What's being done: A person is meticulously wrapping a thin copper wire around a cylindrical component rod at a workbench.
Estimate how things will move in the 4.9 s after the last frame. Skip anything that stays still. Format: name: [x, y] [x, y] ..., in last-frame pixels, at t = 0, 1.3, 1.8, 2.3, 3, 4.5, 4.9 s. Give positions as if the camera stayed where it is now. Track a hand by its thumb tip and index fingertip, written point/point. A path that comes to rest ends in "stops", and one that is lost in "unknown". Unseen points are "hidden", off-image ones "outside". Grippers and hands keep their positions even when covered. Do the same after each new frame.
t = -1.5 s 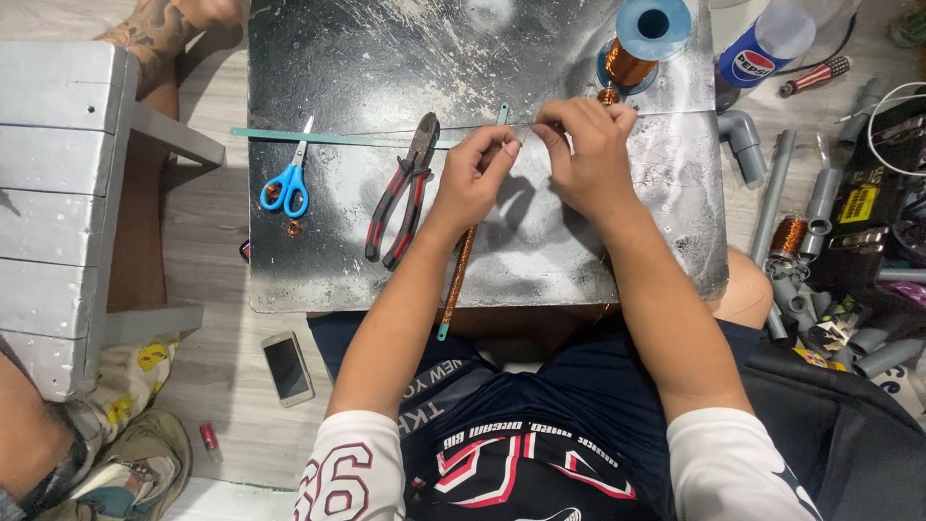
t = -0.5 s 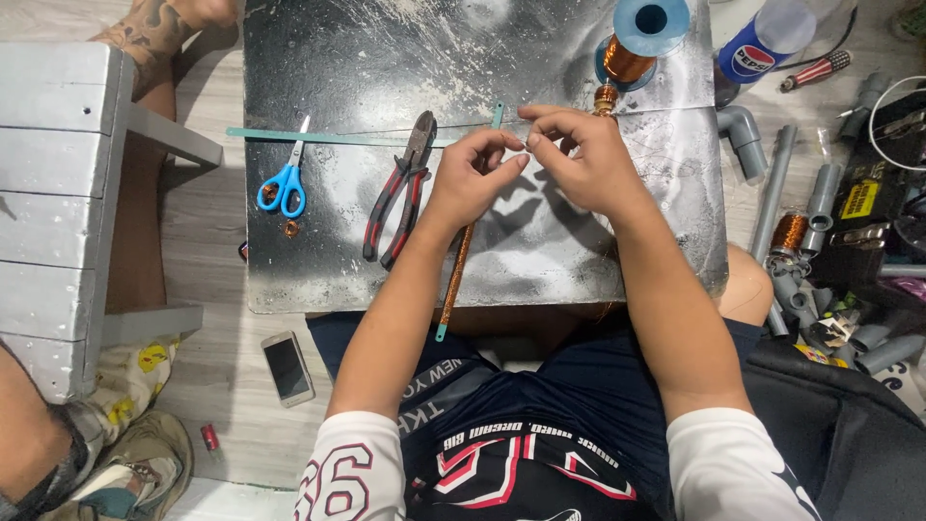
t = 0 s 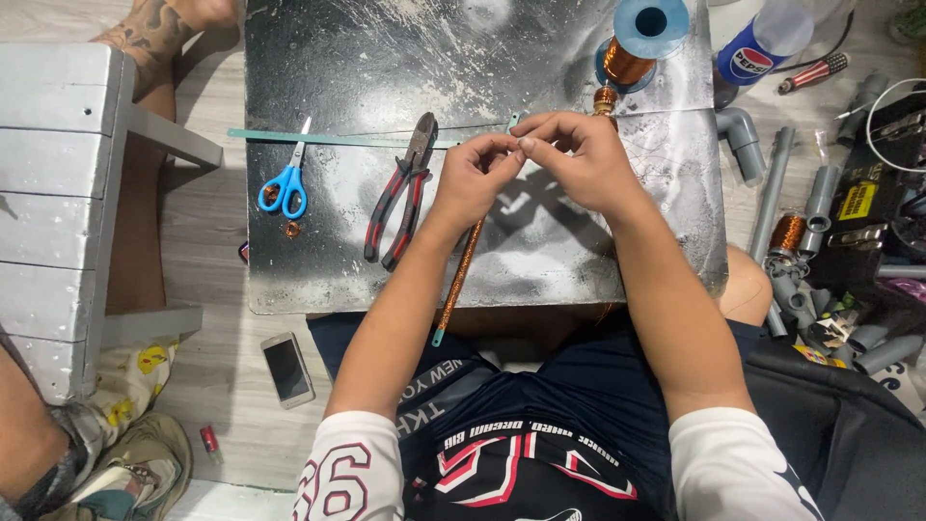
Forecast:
left hand: [526, 155]/[525, 149] [524, 153]/[521, 151] [521, 154]/[522, 152] [513, 150]/[515, 147] [506, 161]/[510, 159] [508, 136]/[514, 130] [509, 139]/[518, 130]
right hand: [523, 139]/[527, 149] [523, 137]/[523, 135] [525, 138]/[523, 136] [526, 134]/[522, 136] [537, 118]/[538, 120] [512, 151]/[514, 137] [524, 132]/[514, 130]

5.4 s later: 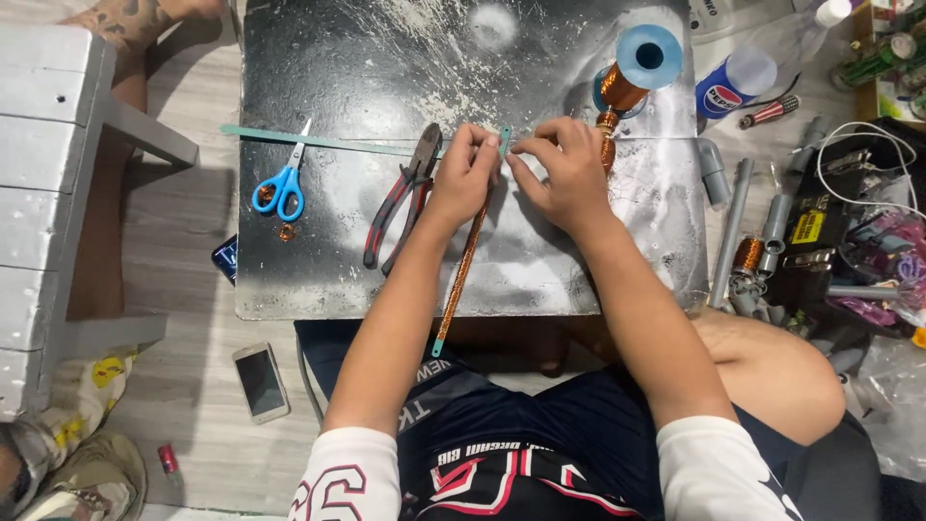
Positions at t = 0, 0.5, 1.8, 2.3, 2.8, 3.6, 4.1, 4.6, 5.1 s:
left hand: [492, 138]/[499, 148] [497, 142]/[506, 151] [504, 142]/[509, 146] [502, 150]/[506, 155] [504, 151]/[509, 156] [509, 147]/[516, 152] [520, 149]/[523, 144] [508, 150]/[512, 149] [503, 147]/[505, 144]
right hand: [508, 154]/[519, 152] [505, 162]/[513, 151] [515, 146]/[524, 144] [512, 158]/[517, 150] [515, 160]/[517, 156] [528, 141]/[531, 139] [523, 151]/[528, 149] [532, 150]/[534, 150] [521, 156]/[529, 135]

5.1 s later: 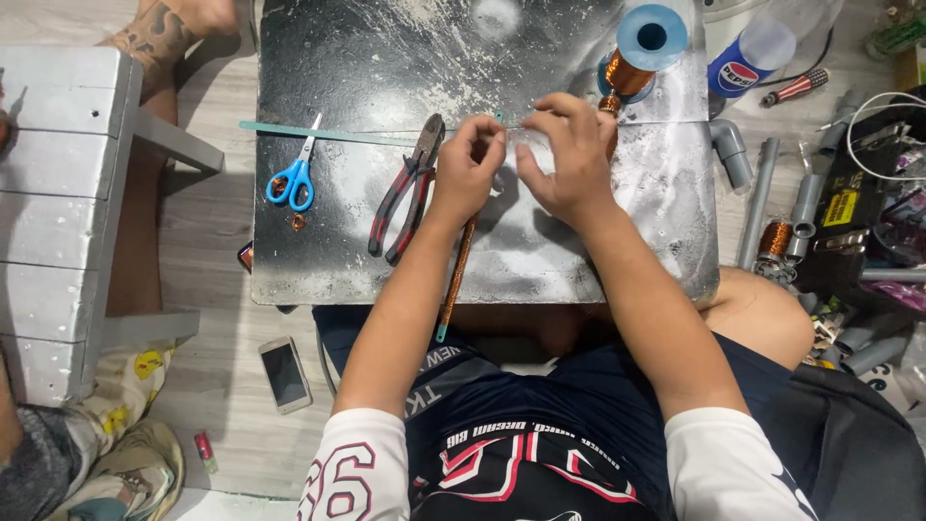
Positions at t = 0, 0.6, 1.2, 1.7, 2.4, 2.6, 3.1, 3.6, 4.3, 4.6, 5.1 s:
right hand: [519, 144]/[526, 123] [520, 140]/[523, 142] [519, 141]/[525, 142] [522, 139]/[527, 139] [514, 144]/[520, 145] [513, 148]/[518, 148] [517, 150]/[518, 140] [534, 125]/[531, 133] [515, 137]/[518, 137] [516, 133]/[519, 134] [507, 146]/[518, 140]

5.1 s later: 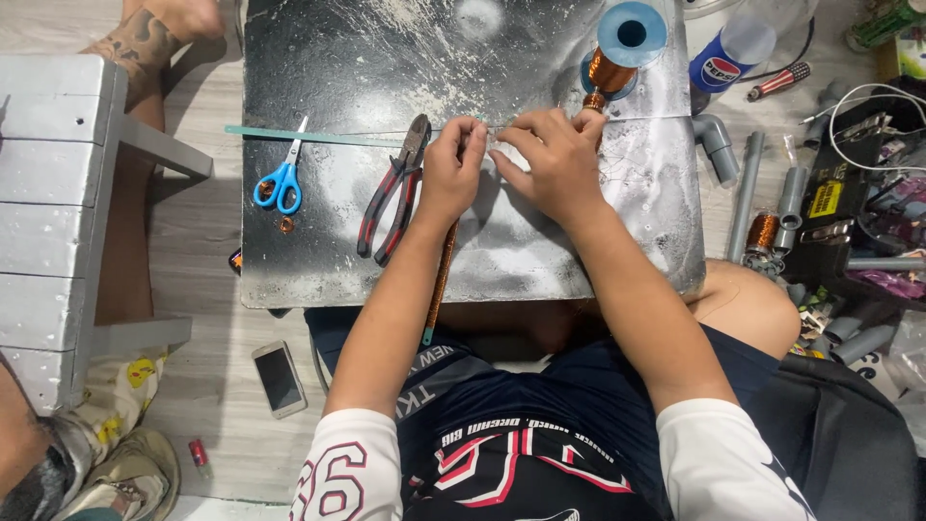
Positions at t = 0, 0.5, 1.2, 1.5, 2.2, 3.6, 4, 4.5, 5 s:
teal saw blade wrapped in copper wire: [450, 234] [452, 233] [454, 233] [458, 234] [472, 238] [472, 227] [459, 227] stops
left hand: [481, 129]/[484, 133] [483, 132]/[486, 136] [487, 134]/[490, 140] [501, 136]/[498, 133] [502, 153]/[504, 155] [503, 149]/[504, 154] [503, 146]/[503, 142] stops
right hand: [491, 146]/[502, 140] [512, 131]/[509, 128] [504, 133]/[503, 132] [507, 134]/[510, 134] [550, 134]/[527, 126] [499, 142]/[501, 140] [510, 138]/[510, 136] [512, 132]/[514, 129] [505, 143]/[508, 139]

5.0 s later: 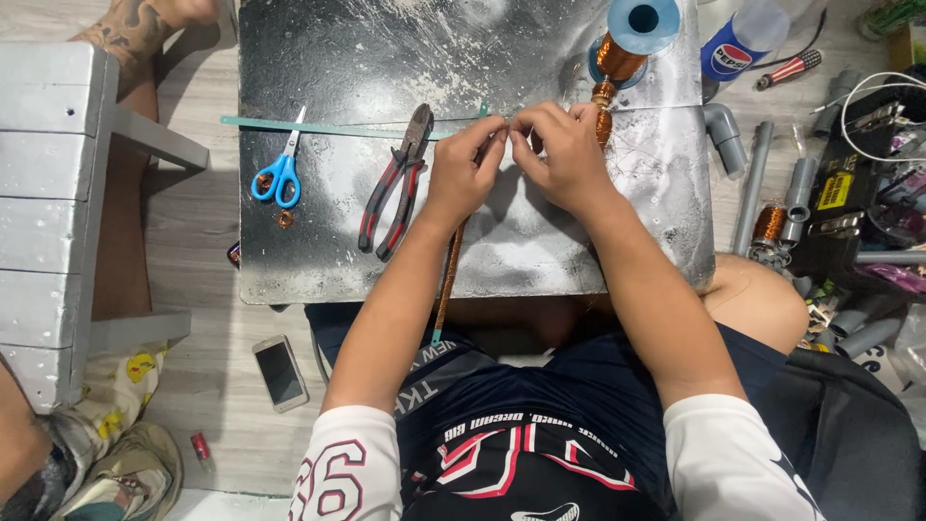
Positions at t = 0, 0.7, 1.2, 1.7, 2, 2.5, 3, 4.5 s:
right hand: [510, 134]/[513, 130] [518, 130]/[519, 128] [526, 123]/[524, 120] [522, 123]/[517, 118] [515, 132]/[516, 125] [528, 135]/[529, 126] [539, 122]/[535, 111] [532, 122]/[529, 119]

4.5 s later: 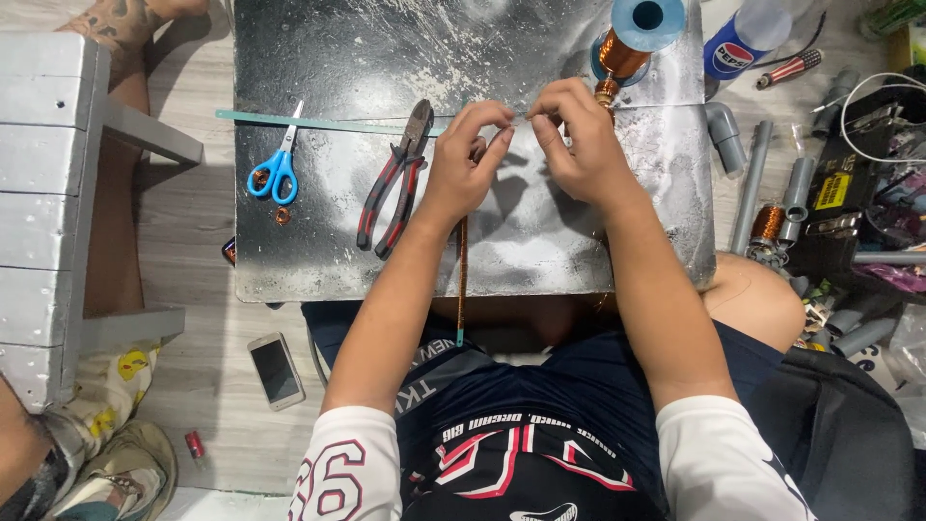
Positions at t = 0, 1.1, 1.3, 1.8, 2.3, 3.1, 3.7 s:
left hand: [508, 131]/[515, 122] [504, 128]/[504, 131] [504, 130]/[505, 130] [508, 131]/[510, 131] [502, 127]/[510, 125] [491, 121]/[497, 122] [509, 134]/[509, 122]
right hand: [534, 118]/[531, 116] [518, 126]/[519, 129] [512, 129]/[514, 131] [529, 115]/[526, 118] [523, 126]/[525, 102] [545, 102]/[540, 96] [546, 102]/[537, 90]

